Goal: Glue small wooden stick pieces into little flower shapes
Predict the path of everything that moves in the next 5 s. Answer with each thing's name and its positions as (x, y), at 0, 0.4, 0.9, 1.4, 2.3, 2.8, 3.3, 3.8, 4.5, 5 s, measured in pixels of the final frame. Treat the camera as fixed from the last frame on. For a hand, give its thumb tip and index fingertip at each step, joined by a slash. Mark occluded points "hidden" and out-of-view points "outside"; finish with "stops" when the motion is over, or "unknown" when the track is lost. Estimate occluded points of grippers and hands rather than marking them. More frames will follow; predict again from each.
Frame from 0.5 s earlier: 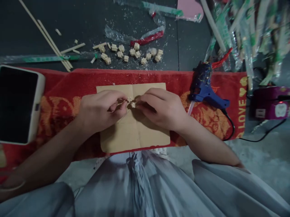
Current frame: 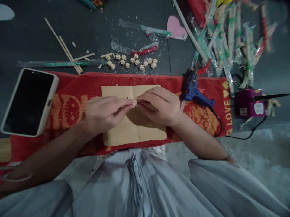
left hand: (131, 103)/(133, 102) (130, 105)/(131, 103) (129, 103)/(130, 101) (129, 103)/(130, 104) (132, 107)/(132, 103) (130, 108)/(135, 104) (127, 105)/(132, 102) (127, 104)/(128, 105) (128, 104)/(129, 102) (135, 105)/(129, 107)

